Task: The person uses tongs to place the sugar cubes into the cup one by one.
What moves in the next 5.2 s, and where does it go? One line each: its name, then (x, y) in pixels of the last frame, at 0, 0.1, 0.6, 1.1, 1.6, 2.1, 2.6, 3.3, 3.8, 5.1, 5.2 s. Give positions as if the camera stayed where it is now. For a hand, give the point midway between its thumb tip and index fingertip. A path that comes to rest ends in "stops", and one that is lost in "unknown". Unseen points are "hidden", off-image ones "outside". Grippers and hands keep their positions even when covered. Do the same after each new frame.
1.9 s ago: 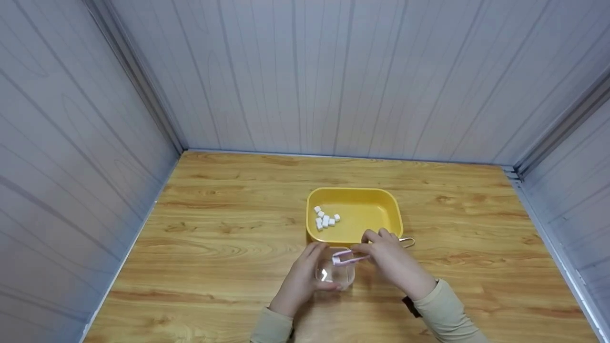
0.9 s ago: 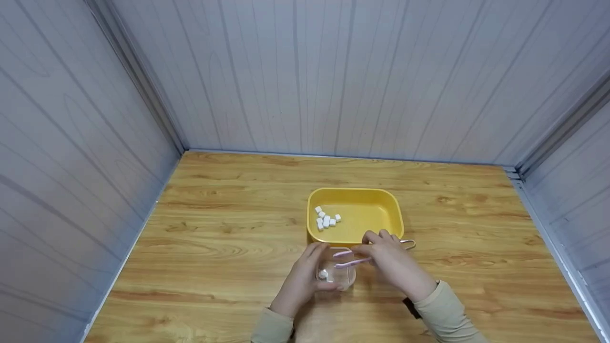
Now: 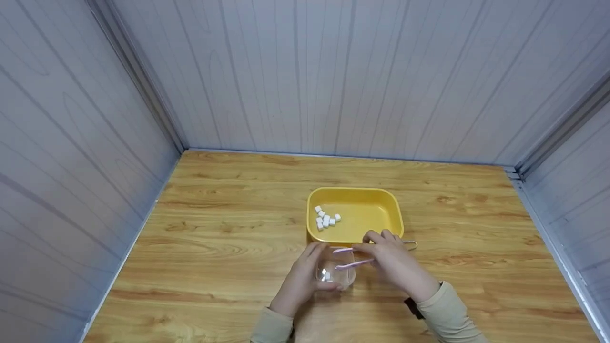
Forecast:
pink-tipped tongs: (370, 254) (370, 254) (372, 249) (376, 242) (379, 236) (380, 233) (379, 229) (375, 225) (375, 224) (373, 218) (372, 218)
right hand: (356, 254) (356, 254) (359, 248) (366, 239) (368, 234) (368, 231) (366, 227) (364, 224) (363, 224) (360, 216) (358, 216)

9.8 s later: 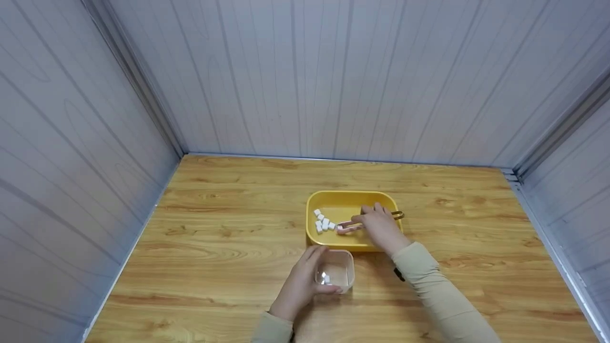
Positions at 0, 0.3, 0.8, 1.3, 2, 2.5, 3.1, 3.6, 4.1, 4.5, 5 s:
pink-tipped tongs: (367, 223) (370, 223) (377, 224) (386, 225) (394, 224) (399, 229) (392, 236) (380, 246) (372, 253) stops
white sugar cube: (340, 228) (342, 228) (349, 229) (356, 229) (362, 228) (365, 233) (357, 240) (346, 253) (339, 261) stops
right hand: (355, 222) (360, 223) (365, 225) (374, 225) (382, 226) (386, 230) (380, 235) (368, 247) (357, 256) stops

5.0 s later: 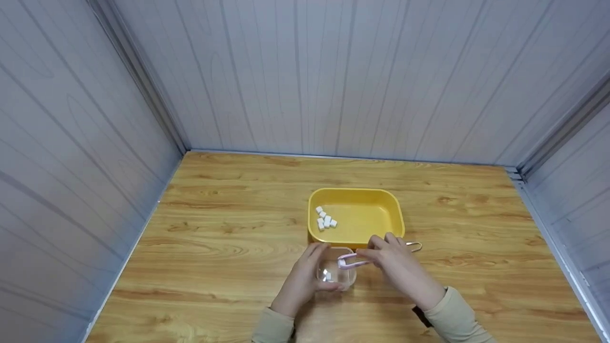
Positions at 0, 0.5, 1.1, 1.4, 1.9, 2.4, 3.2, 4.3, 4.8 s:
pink-tipped tongs: (375, 254) (375, 255) (375, 256) (375, 256) (376, 253) (377, 245) (376, 231) (372, 220) (369, 218)
white sugar cube: (342, 263) (341, 264) (322, 272) stops
right hand: (361, 256) (361, 257) (361, 257) (361, 256) (363, 253) (364, 245) (366, 230) (359, 220) (357, 218)

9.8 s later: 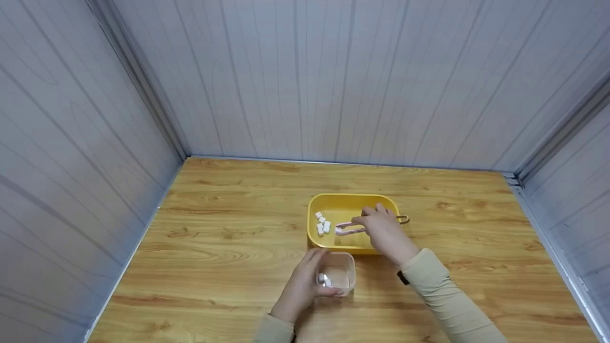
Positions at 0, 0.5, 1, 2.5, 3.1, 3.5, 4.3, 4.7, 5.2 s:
pink-tipped tongs: (369, 225) (374, 230) (375, 237) (369, 261) (369, 261) (369, 260) (369, 248) (366, 236) (361, 226)
white sugar cube: (339, 231) (341, 235) (341, 243) (337, 270) (334, 281) stops
right hand: (357, 226) (362, 230) (363, 238) (355, 264) (357, 263) (357, 262) (356, 249) (356, 237) (349, 227)

